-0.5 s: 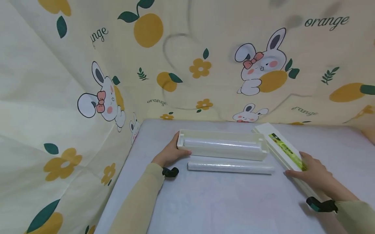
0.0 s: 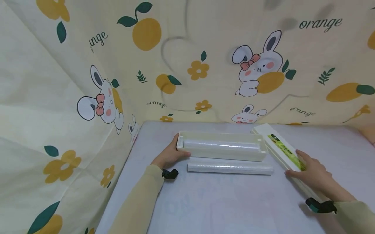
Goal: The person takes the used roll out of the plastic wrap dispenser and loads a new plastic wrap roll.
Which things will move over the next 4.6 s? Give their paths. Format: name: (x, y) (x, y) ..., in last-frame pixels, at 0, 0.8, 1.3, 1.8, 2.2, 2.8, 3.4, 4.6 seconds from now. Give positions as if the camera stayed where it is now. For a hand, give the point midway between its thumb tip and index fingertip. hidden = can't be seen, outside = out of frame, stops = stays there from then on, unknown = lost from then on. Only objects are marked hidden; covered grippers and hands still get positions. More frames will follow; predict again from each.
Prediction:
white dispenser lid with green label: (289, 158) (290, 147) (268, 142) (252, 138) (240, 137) (227, 138) (224, 139) (224, 138)
right hand: (295, 160) (300, 150) (275, 145) (257, 141) (245, 140) (233, 140) (233, 138) (261, 139)

